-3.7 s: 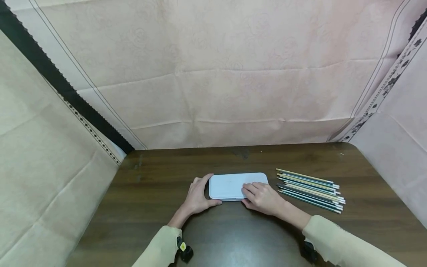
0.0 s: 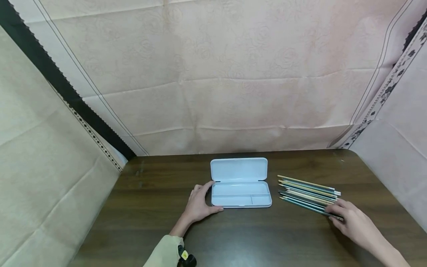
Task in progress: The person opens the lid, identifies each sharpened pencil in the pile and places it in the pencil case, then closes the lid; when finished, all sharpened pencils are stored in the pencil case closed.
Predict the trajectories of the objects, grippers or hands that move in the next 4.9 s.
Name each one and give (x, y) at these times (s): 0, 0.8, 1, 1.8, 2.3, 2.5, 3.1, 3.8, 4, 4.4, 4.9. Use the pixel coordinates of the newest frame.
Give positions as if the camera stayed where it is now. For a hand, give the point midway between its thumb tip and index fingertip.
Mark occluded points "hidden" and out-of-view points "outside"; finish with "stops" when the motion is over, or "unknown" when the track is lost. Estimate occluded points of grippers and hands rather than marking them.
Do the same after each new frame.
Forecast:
teal striped pencil: (310, 208) (308, 208) (309, 207) (296, 203) (270, 195) (261, 194) (244, 192) (241, 193) stops
right hand: (324, 216) (329, 218) (329, 218) (312, 209) (286, 199) (278, 197) (260, 193) (255, 192) (254, 192) (263, 190) (306, 202)

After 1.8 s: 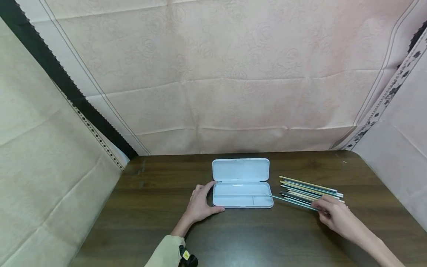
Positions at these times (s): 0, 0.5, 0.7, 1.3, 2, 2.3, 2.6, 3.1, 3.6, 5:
teal striped pencil: (298, 204) (272, 196) (263, 194) (246, 193) (242, 193) stops
right hand: (314, 210) (287, 200) (279, 198) (261, 194) (256, 193) (256, 193) (264, 191) (307, 203) (329, 215) (328, 214)

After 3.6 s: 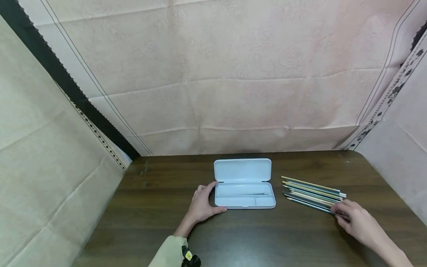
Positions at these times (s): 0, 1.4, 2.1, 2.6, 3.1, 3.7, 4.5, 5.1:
teal striped pencil: (315, 207) (312, 205) (293, 198) (268, 192) (254, 191) (247, 192) stops
right hand: (332, 215) (331, 214) (304, 201) (280, 194) (265, 192) (256, 191) (266, 192) (320, 202)

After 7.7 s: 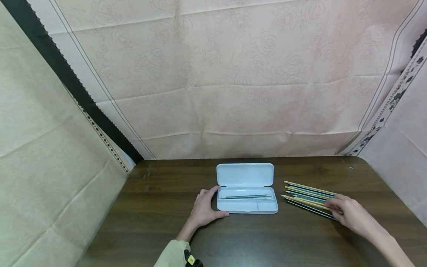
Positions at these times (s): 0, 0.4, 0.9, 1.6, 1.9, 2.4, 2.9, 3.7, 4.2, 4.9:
yellow striped pencil: (310, 202) (295, 200) (275, 197) (254, 197) (249, 197) stops
right hand: (326, 209) (311, 204) (291, 201) (271, 199) (267, 198) (262, 197) (266, 197) (324, 203) (335, 210) (336, 212)

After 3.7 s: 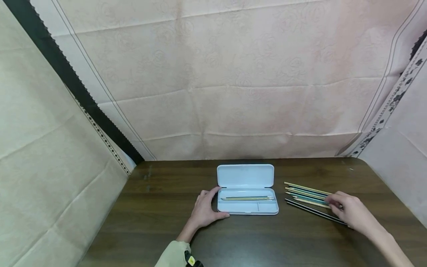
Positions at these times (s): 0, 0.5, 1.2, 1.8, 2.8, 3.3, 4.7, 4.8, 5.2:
yellow striped pencil: (321, 205) (321, 205) (322, 206) (321, 206) (302, 200) (286, 197) (251, 194) (249, 194) (246, 196)
right hand: (325, 204) (336, 211) (336, 213) (336, 214) (316, 205) (301, 201) (263, 196) (262, 196) (259, 195)

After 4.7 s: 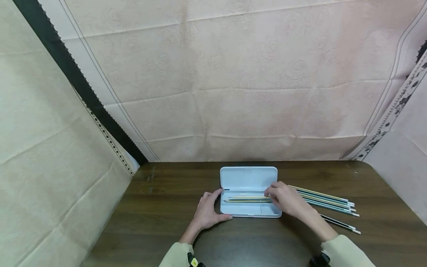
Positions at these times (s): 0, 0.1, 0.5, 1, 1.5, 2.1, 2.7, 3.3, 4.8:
right hand: (266, 199) (265, 198) (262, 198) (262, 196) (300, 197) (331, 210) (341, 214) stops

